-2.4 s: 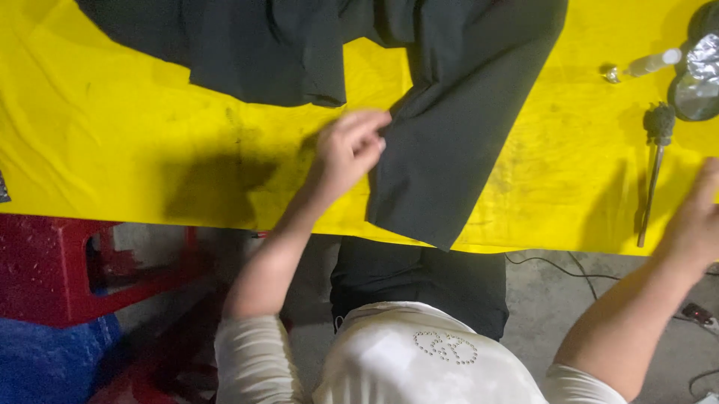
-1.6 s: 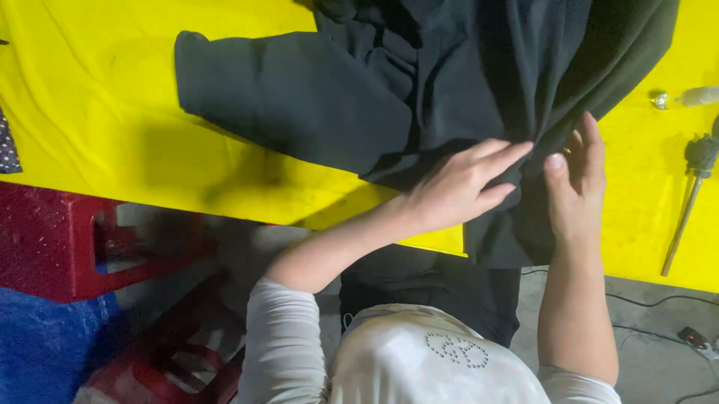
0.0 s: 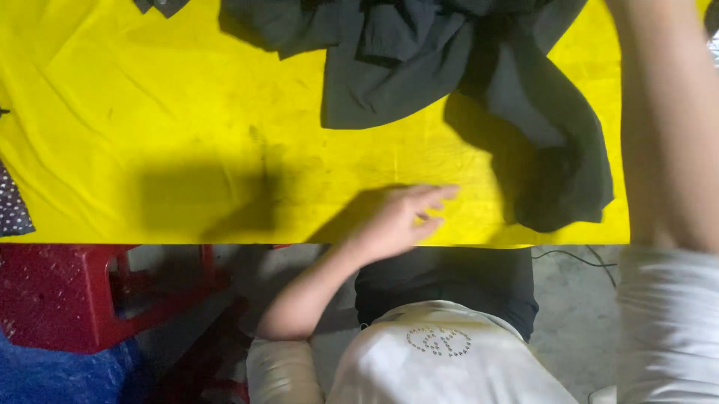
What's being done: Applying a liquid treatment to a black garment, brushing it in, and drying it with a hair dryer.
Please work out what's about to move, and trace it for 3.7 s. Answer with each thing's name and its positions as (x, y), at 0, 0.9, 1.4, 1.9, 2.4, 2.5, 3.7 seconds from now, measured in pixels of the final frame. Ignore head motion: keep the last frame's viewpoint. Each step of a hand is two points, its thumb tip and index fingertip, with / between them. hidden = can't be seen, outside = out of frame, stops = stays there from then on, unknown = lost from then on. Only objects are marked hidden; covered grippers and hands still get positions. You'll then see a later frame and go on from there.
black garment: hidden (477, 35) outside (488, 23) (483, 30) (488, 22) outside

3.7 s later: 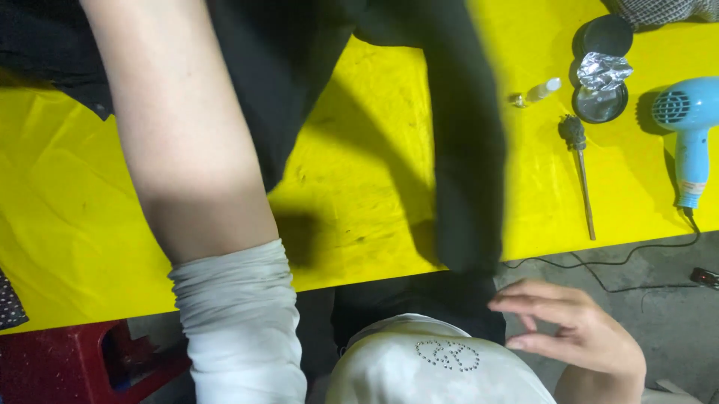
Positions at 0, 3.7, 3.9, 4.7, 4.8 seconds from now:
black garment: (326, 39) (365, 112) (370, 118) (381, 96) (381, 99)
right hand: (512, 327)/(498, 291) (461, 205)/(462, 174) (460, 200)/(461, 176) (407, 209)/(410, 183) (430, 199)/(431, 173)

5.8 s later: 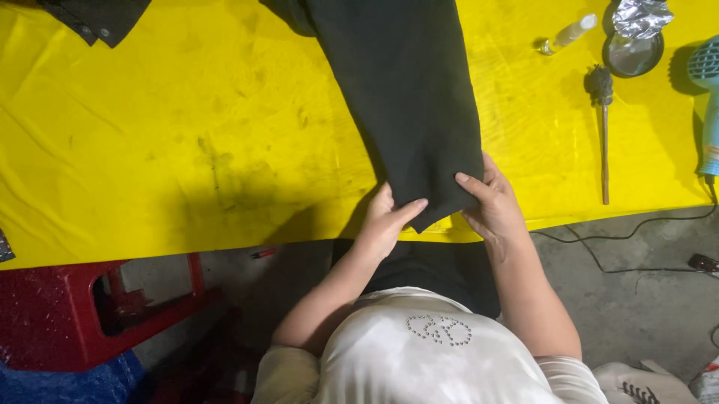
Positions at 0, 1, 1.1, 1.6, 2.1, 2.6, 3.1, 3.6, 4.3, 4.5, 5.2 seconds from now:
black garment: (399, 73) (405, 40) (401, 31) (394, 27) (393, 30) (393, 22) (387, 24) (393, 30) (404, 75) (408, 92) (416, 100)
stick brush with gray padded head: (606, 134) (606, 134) (606, 134) (606, 134) (606, 134) (603, 129) hidden hidden (554, 168) (495, 212) (446, 225)
left hand: (426, 204)/(410, 168) (418, 170)/(410, 183) (414, 172)/(403, 188) (410, 173)/(400, 186) (403, 183)/(390, 164) (413, 201)/(398, 171) (416, 202)/(407, 176) (418, 201)/(411, 176) (417, 229)/(415, 198) (417, 224)/(420, 205) (420, 222)/(424, 211)
right hand: (454, 173)/(467, 133) (480, 160)/(478, 160) (479, 169)/(477, 168) (475, 175)/(473, 175) (508, 163)/(511, 153) (616, 155)/(618, 158) unknown

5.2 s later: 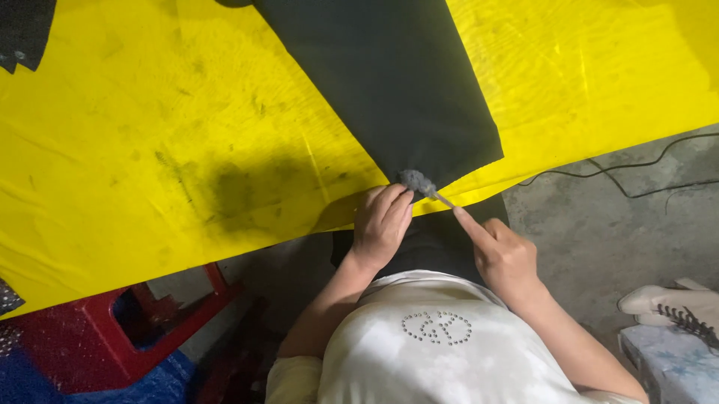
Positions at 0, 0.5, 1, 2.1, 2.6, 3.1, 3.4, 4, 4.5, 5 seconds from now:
black garment: (380, 62) (381, 65) (389, 69) (362, 22) outside (355, 6) (364, 25) (369, 44) (360, 13) (354, 7)
stick brush with gray padded head: (442, 199) (442, 195) (455, 198) (586, 98) (610, 33) (624, 40) stops
small clear bottle with white top: outside outside outside outside outside (511, 31) (487, 89) (536, 171) (415, 189) outside
left hand: (411, 203)/(412, 190) (412, 203)/(414, 194) (414, 202)/(416, 198) (420, 200)/(420, 197) (392, 159)/(397, 148) (390, 162)/(374, 122) (394, 143)/(366, 100) (385, 126)/(381, 109) (388, 133)/(384, 110) (391, 131)/(382, 106)
right hand: (489, 234)/(466, 215) (485, 226)/(460, 208) (499, 231)/(474, 211) (596, 140)/(602, 120) (612, 54)/(634, 36) unknown

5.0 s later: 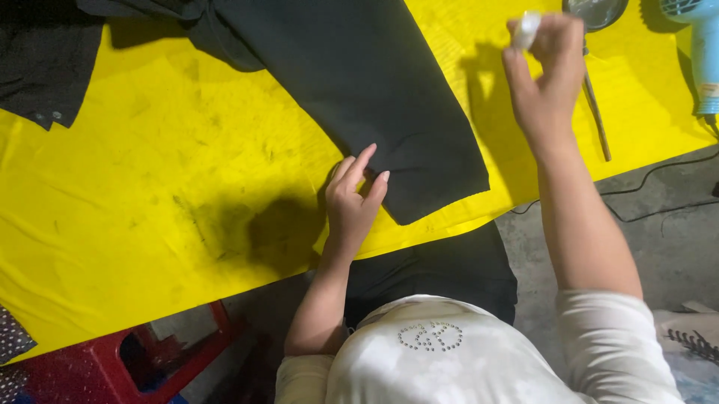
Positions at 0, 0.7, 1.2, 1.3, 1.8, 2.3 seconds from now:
black garment: (351, 73) (341, 49) (344, 28) (332, 34) (363, 111) (370, 118)
small clear bottle with white top: (525, 31) (490, 2) stops
light blue hair dryer: (701, 22) (701, 22) outside outside (555, 179) (475, 224)
left hand: (387, 173)/(378, 152) (382, 163)/(371, 131) (395, 165)/(384, 134) (390, 166)/(380, 137) (366, 164)/(359, 139) (367, 162)/(361, 139)
right hand: (507, 46)/(535, 24) (613, 22)/outside (686, 40)/outside (691, 43)/outside (587, 217)/(609, 196) (542, 255)/(545, 248)

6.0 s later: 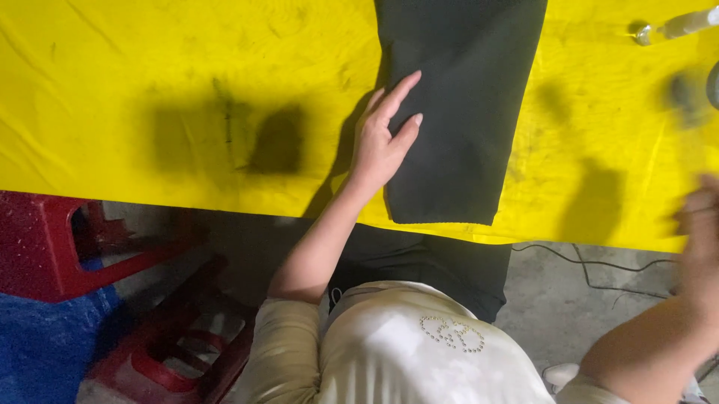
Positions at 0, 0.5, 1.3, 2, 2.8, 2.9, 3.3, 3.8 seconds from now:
black garment: (458, 84) (458, 84) (458, 84) (473, 84) (476, 77) (475, 76) (486, 86) (486, 81)
stick brush with gray padded head: (697, 146) (484, 179) (495, 178) (543, 158) (506, 176) (542, 175) (462, 176) (496, 164)
left hand: (419, 114)/(419, 77) (411, 105)/(425, 77) (415, 108)/(428, 78) (425, 80)/(432, 46) (419, 95)/(405, 62) (410, 103)/(409, 97) (460, 74)/(453, 77) (448, 80)/(446, 79)
right hand: (705, 203)/(695, 180) (505, 229)/(493, 191) (510, 229)/(502, 199) (537, 203)/(543, 166) (507, 215)/(513, 192) (538, 211)/(546, 194) (473, 217)/(474, 190) (501, 214)/(503, 184)

